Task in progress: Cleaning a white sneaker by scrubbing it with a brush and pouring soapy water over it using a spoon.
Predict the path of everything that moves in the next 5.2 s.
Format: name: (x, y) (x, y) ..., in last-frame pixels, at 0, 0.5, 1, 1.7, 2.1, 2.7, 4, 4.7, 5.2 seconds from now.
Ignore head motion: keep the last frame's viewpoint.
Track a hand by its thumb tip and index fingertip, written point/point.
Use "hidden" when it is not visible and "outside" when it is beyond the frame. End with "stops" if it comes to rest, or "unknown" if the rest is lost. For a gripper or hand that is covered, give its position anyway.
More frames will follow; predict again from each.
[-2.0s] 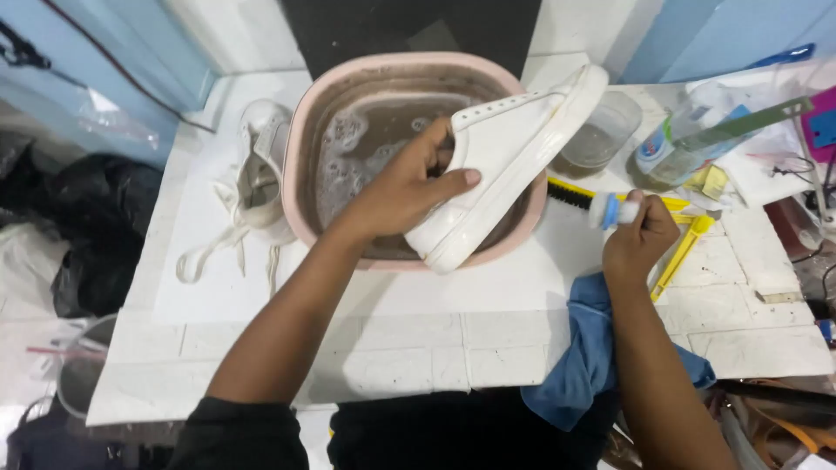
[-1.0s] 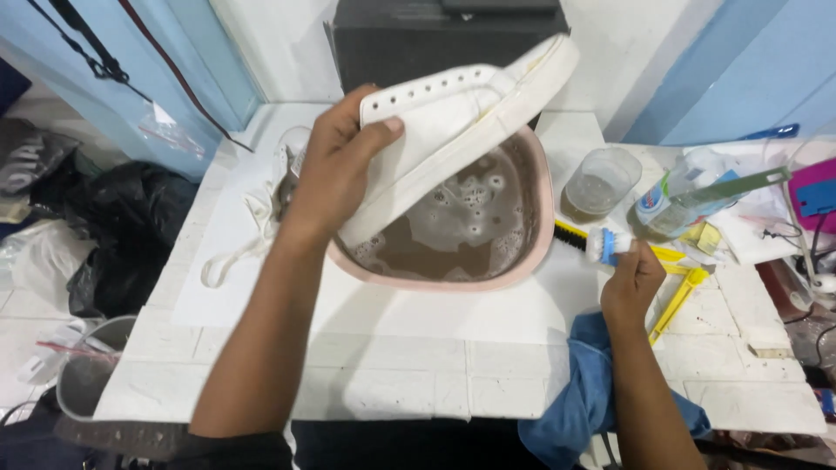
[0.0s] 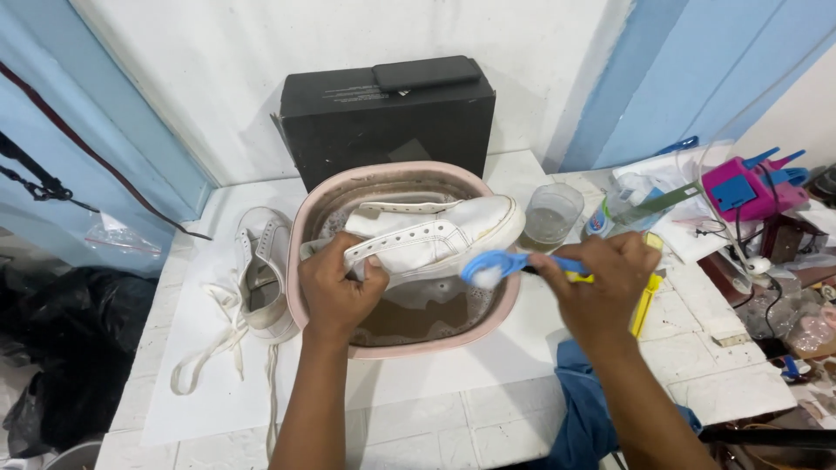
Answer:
white sneaker without laces: (425, 244) (423, 253) (446, 288) (454, 305) (448, 301) (441, 300) (442, 300) (437, 304) (445, 302)
blue scrub brush: (533, 264) (544, 264) (550, 306) (540, 327) (555, 298) (531, 339) (573, 288) (554, 309) (554, 315)
left hand: (371, 258)/(364, 261) (364, 269)/(357, 267) (441, 314)/(397, 303) (462, 303)/(435, 322) (455, 305)/(427, 314) (453, 314)/(425, 310) (456, 319)/(425, 301) (453, 327)/(425, 308) (451, 322)/(434, 338)
right hand: (532, 253)/(560, 261) (540, 254)/(562, 260) (550, 291)/(562, 306) (543, 314)/(555, 328) (557, 294)/(573, 304) (537, 327)/(555, 345) (578, 282)/(593, 295) (555, 298)/(572, 305) (557, 304)/(575, 313)

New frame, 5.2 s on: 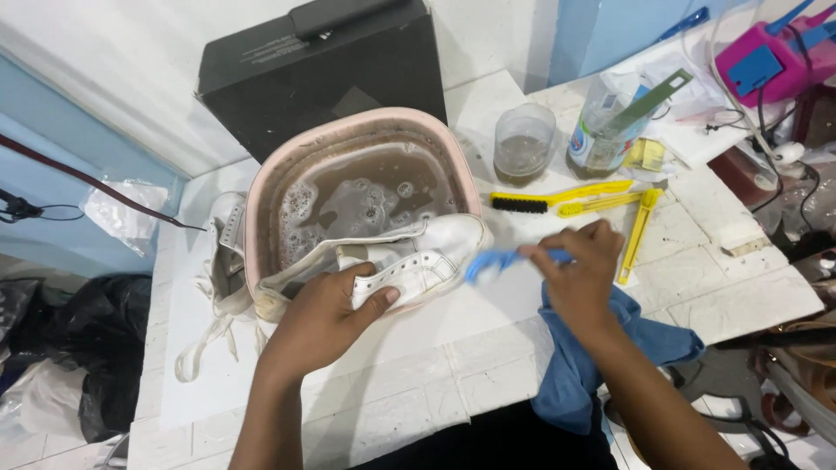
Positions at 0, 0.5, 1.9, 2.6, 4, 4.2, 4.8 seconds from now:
white sneaker without laces: (381, 268) (376, 269) (337, 300) (318, 312) (302, 194) (335, 201) (401, 194)
blue scrub brush: (521, 257) (520, 251) (534, 268) (520, 285) (563, 267) (546, 263) (485, 257)
left hand: (388, 288)/(376, 306) (388, 289)/(374, 307) (334, 350)/(307, 336) (335, 329)/(281, 357) (266, 200)/(279, 169) (284, 150)/(298, 160) (393, 124)/(379, 146)
right hand: (522, 245)/(544, 252) (521, 244)/(532, 251) (536, 258)/(540, 261) (522, 272)/(522, 275) (548, 266)/(536, 263) (553, 255)/(550, 259) (478, 252)/(503, 248)

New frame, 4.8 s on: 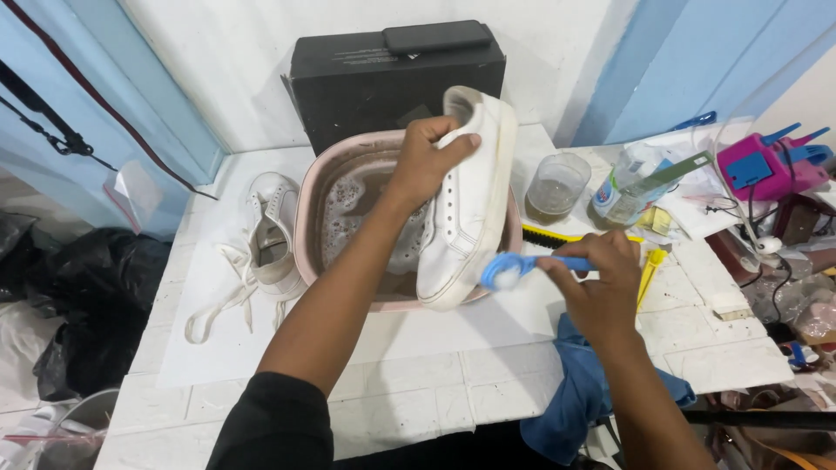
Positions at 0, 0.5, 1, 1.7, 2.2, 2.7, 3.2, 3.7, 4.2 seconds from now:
white sneaker without laces: (468, 198) (493, 231) (491, 221) (497, 225) stops
blue scrub brush: (539, 265) (533, 301) (535, 319) (585, 300) (529, 288) (554, 312) (567, 311) (564, 303) (577, 325)
left hand: (478, 138)/(459, 153) (521, 173)/(501, 186) (529, 179)/(491, 175) (542, 184)/(501, 179) stops
right hand: (535, 259)/(555, 260) (534, 287)/(551, 292) (534, 314)/(555, 317) (571, 292)/(599, 307) (507, 278)/(544, 289) (533, 304)/(569, 313) (545, 306)/(579, 314) (534, 294)/(579, 305) (566, 320)/(596, 327)

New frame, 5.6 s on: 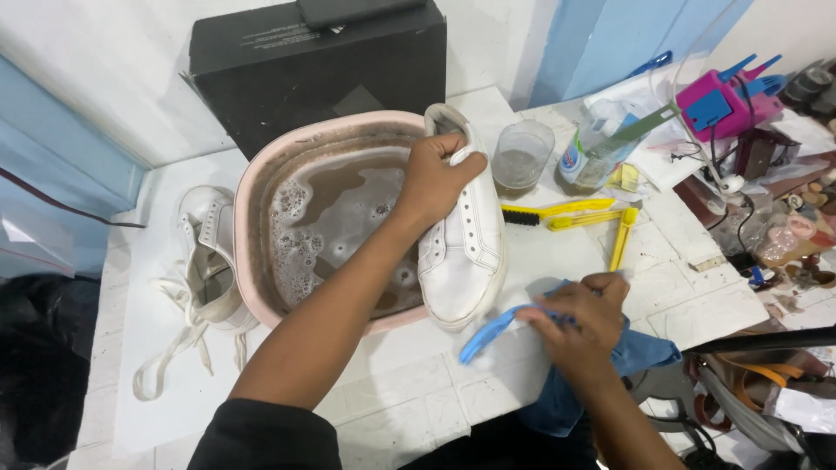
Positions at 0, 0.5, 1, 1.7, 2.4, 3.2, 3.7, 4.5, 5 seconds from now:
white sneaker without laces: (464, 219) (458, 221) (459, 220) (460, 220) (459, 221) (464, 222) (467, 232) (462, 215) (410, 180)
blue scrub brush: (525, 316) (524, 304) (525, 300) (513, 311) (541, 278) (558, 232) (550, 237) (542, 251) (495, 224)
left hand: (478, 155)/(466, 171) (479, 157)/(463, 174) (481, 157)/(467, 174) (487, 161)/(443, 168) (486, 158)/(470, 176) (486, 166)/(464, 181) (500, 184)/(478, 194) (478, 161)/(457, 172) (400, 109)/(383, 128)
right hand: (517, 300)/(538, 298) (519, 288)/(538, 288) (518, 281)/(540, 284) (509, 303)/(537, 303) (539, 264)/(561, 271) (556, 223)/(576, 230) (543, 226)/(566, 232) (538, 238)/(561, 249) (488, 231)/(491, 220)

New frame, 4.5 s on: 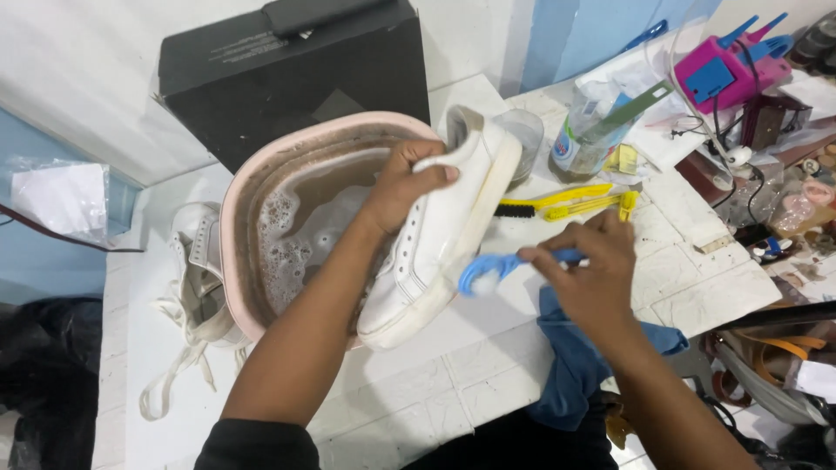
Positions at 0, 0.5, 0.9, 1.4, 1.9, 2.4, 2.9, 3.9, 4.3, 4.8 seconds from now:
white sneaker without laces: (441, 230) (386, 199) (391, 198) (398, 202) (431, 221) (432, 222) (409, 201) (425, 214) (425, 216) (427, 224)
blue scrub brush: (528, 260) (479, 234) (488, 227) (509, 233) (526, 225) (504, 258) (652, 105) (621, 89) (640, 84) (695, 75)
left hand: (454, 174)/(434, 185) (367, 127)/(354, 147) (373, 126)/(362, 144) (382, 129)/(371, 148) (427, 152)/(398, 176) (432, 155)/(404, 179) (393, 133)/(364, 160) (428, 148)/(394, 173) (428, 150)/(399, 176) (432, 160)/(406, 180)
right hand: (523, 248)/(546, 256) (473, 241)/(475, 230) (491, 228)/(500, 220) (505, 233)/(513, 229) (522, 224)/(540, 222) (498, 254)/(523, 250) (642, 94)/(675, 97) (626, 107)/(630, 120) (644, 91)/(651, 66) (700, 59)/(744, 49)

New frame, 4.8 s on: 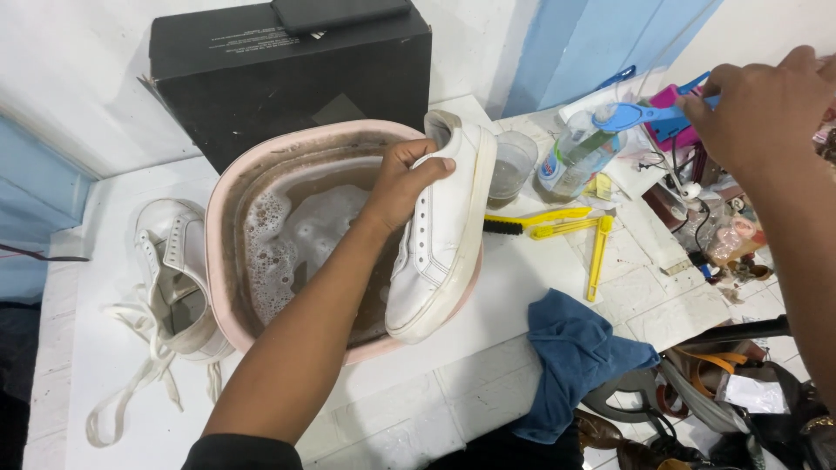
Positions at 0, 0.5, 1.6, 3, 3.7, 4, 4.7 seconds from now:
blue scrub brush: (679, 110) (663, 117) (515, 164) (516, 177) (491, 225) (497, 241) (509, 265)
left hand: (452, 164)/(426, 182) (444, 163)/(436, 175) (434, 165)/(415, 173) (433, 172)/(421, 175) (444, 179)/(429, 184) (448, 176)/(416, 183) (452, 175)/(421, 185)
right hand: (685, 96)/(722, 91) (668, 103)/(698, 118) (516, 160)/(541, 159) (517, 175)/(542, 175) (495, 216)/(518, 204) (500, 234)/(528, 225) (509, 258)/(544, 255)

